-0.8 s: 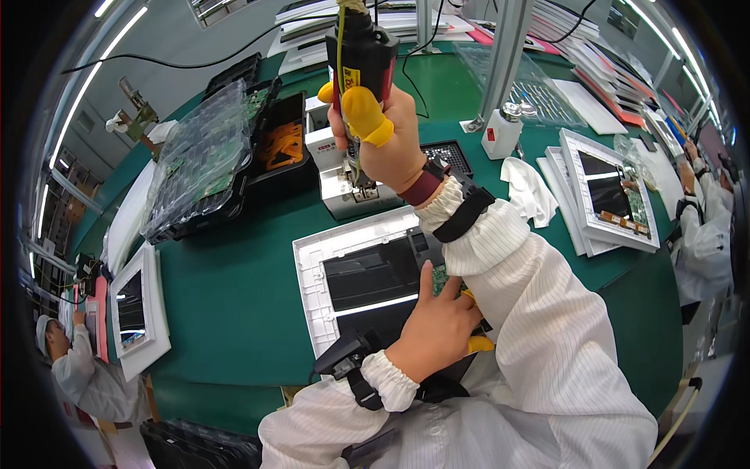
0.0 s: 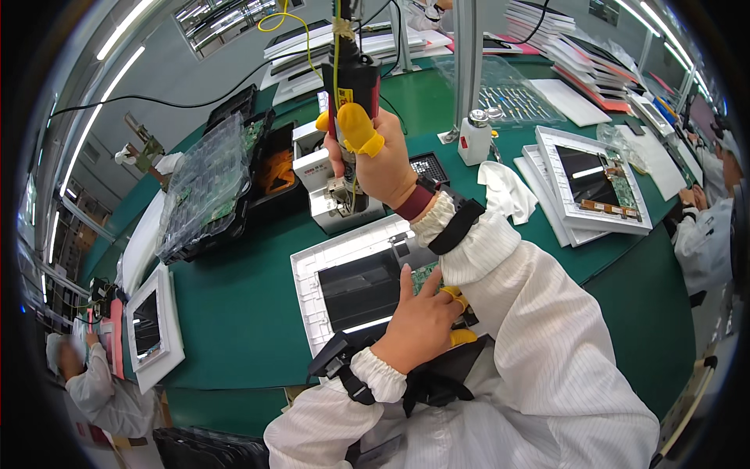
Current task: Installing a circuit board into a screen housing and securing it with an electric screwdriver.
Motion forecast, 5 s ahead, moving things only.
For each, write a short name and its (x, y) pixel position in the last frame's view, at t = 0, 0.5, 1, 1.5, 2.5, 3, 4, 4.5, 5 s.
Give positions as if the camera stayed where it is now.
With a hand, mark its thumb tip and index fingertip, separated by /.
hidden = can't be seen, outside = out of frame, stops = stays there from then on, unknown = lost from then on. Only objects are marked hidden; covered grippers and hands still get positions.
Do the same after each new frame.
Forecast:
black and red electric screwdriver: (350, 96) (315, 114) (334, 107) (573, 193) (528, 261) (527, 274) (549, 277) (556, 281) (570, 251)
left hand: (457, 331)/(455, 312) (465, 333)/(469, 305) (460, 335)/(459, 308) (463, 331)/(457, 302) (455, 350)/(452, 325) (456, 350)/(451, 325) (458, 349)/(456, 324) (458, 342)/(457, 322) (456, 345)/(464, 321)
right hand: (335, 119)/(323, 126) (295, 146)/(302, 134) (323, 130)/(315, 141) (577, 213)/(502, 198) (502, 289)/(482, 269) (498, 304)/(475, 279) (562, 307)/(493, 277) (584, 301)/(499, 277) (631, 270)/(527, 220)

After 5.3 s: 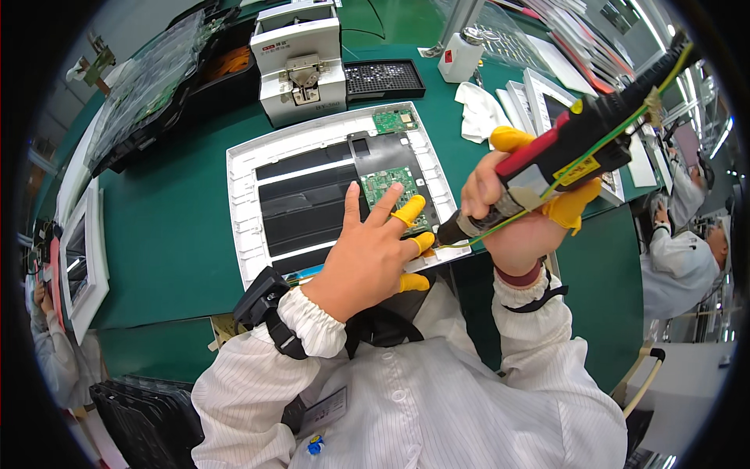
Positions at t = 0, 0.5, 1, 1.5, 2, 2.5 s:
black and red electric screwdriver: (551, 162) (542, 154) (540, 161) (543, 183) (535, 171) outside
left hand: (405, 271)/(409, 253) (408, 269)/(409, 250) (404, 274)/(406, 250) (405, 276)/(404, 249) (403, 276)/(401, 249) (372, 312)/(358, 271)
right hand: (608, 190)/(496, 134) (591, 186)/(485, 140) (595, 198)/(473, 146) (541, 213)/(468, 176) (503, 191)/(479, 162) outside

